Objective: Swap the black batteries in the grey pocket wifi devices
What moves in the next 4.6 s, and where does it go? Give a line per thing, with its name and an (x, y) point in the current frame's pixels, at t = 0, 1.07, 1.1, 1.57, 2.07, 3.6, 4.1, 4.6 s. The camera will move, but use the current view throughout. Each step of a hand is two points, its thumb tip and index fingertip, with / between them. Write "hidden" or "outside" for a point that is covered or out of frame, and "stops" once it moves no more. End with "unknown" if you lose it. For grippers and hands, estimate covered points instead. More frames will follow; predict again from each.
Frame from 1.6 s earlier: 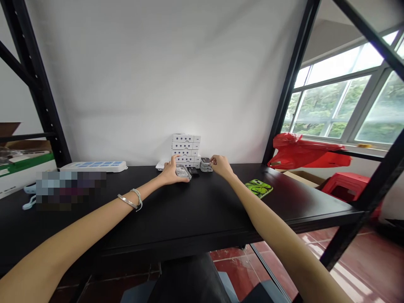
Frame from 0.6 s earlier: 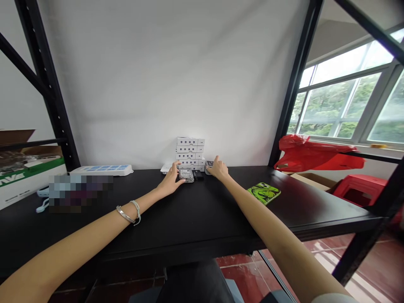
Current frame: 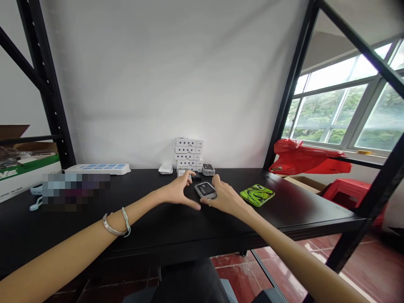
grey pocket wifi device: (206, 191) (193, 192) (193, 192) (192, 194) (192, 196) (186, 171) stops
black 3000mAh battery: (206, 189) (191, 188) (191, 188) (197, 175) stops
right hand: (202, 199)/(211, 186) (193, 196)/(187, 175) (193, 194)/(187, 174) (198, 176)/(197, 175) (199, 173)/(199, 170) unknown

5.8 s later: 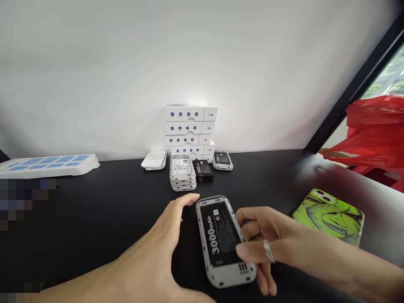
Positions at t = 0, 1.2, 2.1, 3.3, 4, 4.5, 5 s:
grey pocket wifi device: (223, 241) (206, 239) (182, 170) (183, 163) stops
grey pocket wifi device: (222, 161) (222, 161) (222, 161) (222, 161) (243, 173) (198, 235) (196, 233)
black 3000mAh battery: (222, 234) (217, 182) (205, 167) stops
black 3000mAh battery: (222, 158) (222, 158) (222, 158) (222, 158) (244, 170) (194, 230) (190, 228)
left hand: (215, 302)/(194, 198) (202, 269)/(186, 194) (189, 183)/(171, 142) (167, 196)/(153, 158) (186, 237)/(188, 198) (197, 275)/(181, 196) (194, 269)/(183, 200)
right hand: (235, 256)/(234, 243) (215, 185)/(219, 168) (304, 199)/(272, 178) (342, 203)/(301, 185) (252, 194)/(237, 155) (208, 297)/(195, 212) (201, 256)/(197, 212)

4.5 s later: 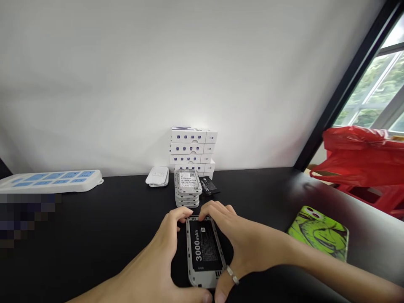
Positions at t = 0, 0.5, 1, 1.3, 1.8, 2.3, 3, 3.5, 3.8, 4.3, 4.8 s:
grey pocket wifi device: (206, 251) (204, 249) (204, 250) (203, 251) (187, 178) (188, 179) (189, 177) (218, 255) (212, 251) (211, 247) (212, 248)
black 3000mAh battery: (205, 245) (204, 241) (210, 180) (207, 180) (210, 183) (210, 183) (210, 183) (210, 183) (210, 183) (225, 185) (211, 239)
left hand: (206, 292)/(188, 213) (203, 286)/(190, 217) (202, 290)/(188, 215) (201, 288)/(186, 219) (191, 185)/(176, 160) (176, 239)/(157, 250) (176, 238)/(157, 251) (214, 277)/(190, 233) (209, 291)/(199, 223) (208, 292)/(195, 218) (210, 291)/(194, 210)
right hand: outside/(201, 229) (210, 272)/(204, 228) (208, 184)/(208, 178) (205, 184)/(203, 178) (220, 186)/(219, 177) (223, 253)/(235, 255) (196, 176)/(209, 180) (229, 246)/(244, 256) (207, 187)/(221, 194) (222, 186)/(222, 177) (208, 248)/(209, 225)

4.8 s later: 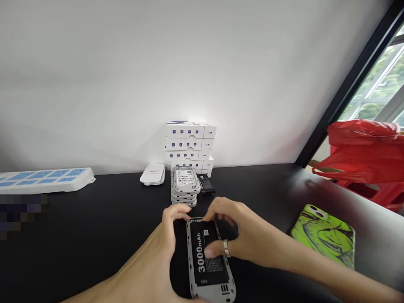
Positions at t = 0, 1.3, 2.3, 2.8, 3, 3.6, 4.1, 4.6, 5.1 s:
grey pocket wifi device: (185, 178) (185, 178) (213, 247) (209, 248) (208, 249) (208, 249) (216, 253) (241, 212) (240, 203)
grey pocket wifi device: (210, 258) (224, 179) stops
black 3000mAh battery: (205, 182) (205, 182) (205, 182) (203, 183) (213, 187) (207, 245) (215, 250) (241, 209) (239, 201)
black 3000mAh battery: (208, 252) (223, 177) (221, 174) stops
left hand: (207, 302)/(190, 212) (194, 251)/(194, 244) (203, 298)/(190, 218) (195, 297)/(192, 216) (194, 299)/(192, 216) (194, 289)/(185, 211) (198, 296)/(189, 214) (199, 276)/(192, 217) (205, 266)/(190, 217)
right hand: (205, 254)/(207, 228) (229, 192)/(225, 174) (227, 249)/(240, 261) (207, 197)/(201, 175) (215, 204)/(211, 177) (210, 278)/(194, 225) outside/(199, 232) (259, 235)/(234, 206) (197, 206)/(189, 179)

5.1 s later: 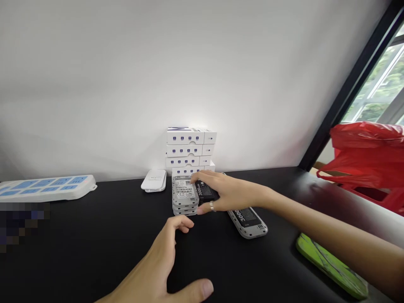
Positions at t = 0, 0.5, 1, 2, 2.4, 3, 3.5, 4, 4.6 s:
grey pocket wifi device: (184, 191) (202, 207) (213, 267) (210, 264) (212, 267) (214, 268) (213, 267) (235, 186) (224, 177)
black 3000mAh battery: (205, 190) (205, 190) (205, 190) (211, 260) (213, 265) (214, 262) (213, 263) (235, 184) hidden
left hand: (209, 281)/(193, 227) (191, 244)/(177, 221) outside/(197, 233) outside/(195, 219) outside/(195, 221) outside/(193, 223) outside/(193, 219) outside/(194, 224) (201, 269)/(194, 252)
right hand: (199, 216)/(191, 186) (207, 237)/(195, 171) (211, 222)/(204, 197) outside/(201, 235) outside/(197, 239) (225, 299)/(200, 231) outside/(195, 244) (241, 204)/(230, 178) (196, 217)/(189, 186)

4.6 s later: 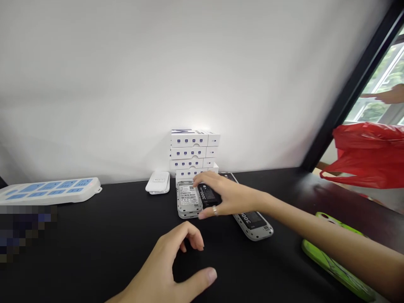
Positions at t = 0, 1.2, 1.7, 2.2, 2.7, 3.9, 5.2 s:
grey pocket wifi device: (188, 198) (199, 216) (220, 269) (219, 269) (219, 269) (256, 215) (243, 199)
grey pocket wifi device: hidden (190, 200) (190, 200) (190, 200) (190, 200) (190, 200) (202, 238)
black 3000mAh battery: (208, 194) (208, 194) (208, 194) (208, 196) (218, 255) (256, 211) (242, 199)
left hand: (209, 271)/(201, 254) (199, 248)/(176, 214) outside/(198, 226) outside/(199, 226) outside/(196, 224) outside/(205, 232) (205, 252)/(182, 214)
right hand: (202, 219)/(194, 188) (200, 251)/(193, 190) (218, 235)/(209, 210) (216, 212)/(215, 195) outside/(210, 236) (280, 237)/(244, 209) (220, 278)/(186, 203)

